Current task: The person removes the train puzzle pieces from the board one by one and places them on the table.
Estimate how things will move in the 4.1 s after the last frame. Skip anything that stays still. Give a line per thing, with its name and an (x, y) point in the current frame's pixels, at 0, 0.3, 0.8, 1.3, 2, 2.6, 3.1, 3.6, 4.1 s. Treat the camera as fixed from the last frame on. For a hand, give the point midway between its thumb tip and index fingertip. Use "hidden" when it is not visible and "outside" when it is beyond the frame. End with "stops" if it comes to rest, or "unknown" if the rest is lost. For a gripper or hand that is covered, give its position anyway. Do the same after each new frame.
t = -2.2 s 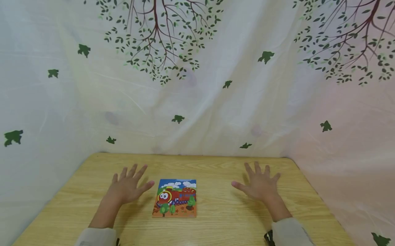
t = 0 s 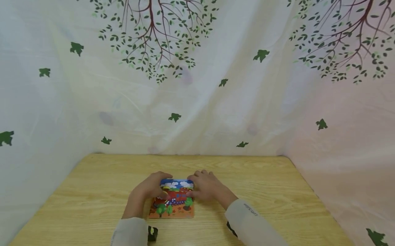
left hand: (172, 187) (168, 187) (164, 186) (164, 186) (164, 188) (163, 188) (165, 184) (165, 184) (169, 189)

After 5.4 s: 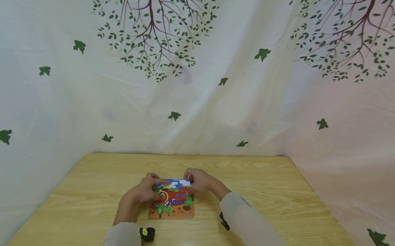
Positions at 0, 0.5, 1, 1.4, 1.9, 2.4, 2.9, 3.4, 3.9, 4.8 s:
puzzle piece with white cloud and red train section: (186, 184) (185, 184) (188, 181) (199, 173) (222, 163) (243, 163) (254, 164) (262, 166) (265, 169) (264, 170)
right hand: (186, 187) (185, 181) (189, 177) (201, 168) (224, 159) (244, 159) (256, 160) (265, 163) (269, 166) (265, 163)

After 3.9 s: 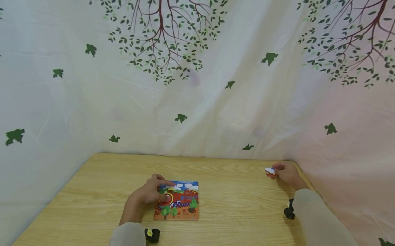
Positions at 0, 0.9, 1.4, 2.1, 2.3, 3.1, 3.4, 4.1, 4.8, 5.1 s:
right hand: (275, 170) (271, 167) (254, 162) (230, 167) (222, 170) (194, 180) (190, 184) (186, 189) stops

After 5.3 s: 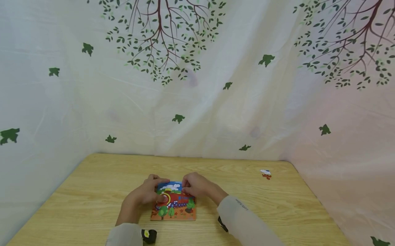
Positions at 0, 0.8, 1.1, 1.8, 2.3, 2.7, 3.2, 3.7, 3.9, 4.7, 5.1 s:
puzzle piece with blue sky and white clouds: (177, 187) (177, 187) (176, 186) (176, 186) (176, 186) (180, 183) (194, 173) (209, 165) (214, 164) (234, 165) (242, 168)
right hand: (183, 189) (184, 190) (184, 189) (182, 185) (182, 183) (186, 179) (199, 169) (214, 163) (219, 161) (239, 162) (248, 165)

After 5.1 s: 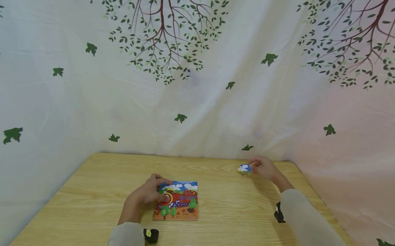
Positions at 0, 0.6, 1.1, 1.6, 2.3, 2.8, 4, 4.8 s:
puzzle piece with blue sky and white clouds: (245, 169) (249, 170) (255, 170) (254, 169) (250, 171) stops
right hand: (250, 166) (256, 167) (262, 169) (263, 169) (255, 171) (251, 169) (211, 171) (192, 181)

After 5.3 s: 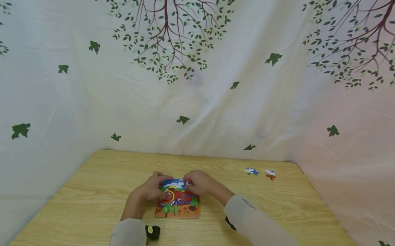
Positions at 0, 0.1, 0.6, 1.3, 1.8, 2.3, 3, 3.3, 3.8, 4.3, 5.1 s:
corner puzzle piece with sky, cloud and green hill: (167, 184) (167, 184) (167, 184) (168, 184) (169, 184) (168, 184) (168, 185) (168, 185) (169, 184) (169, 183) (188, 177)
right hand: (184, 185) (183, 185) (177, 186) (174, 186) (174, 186) (175, 187) (174, 186) (174, 184) (174, 182) (175, 181) (192, 173)

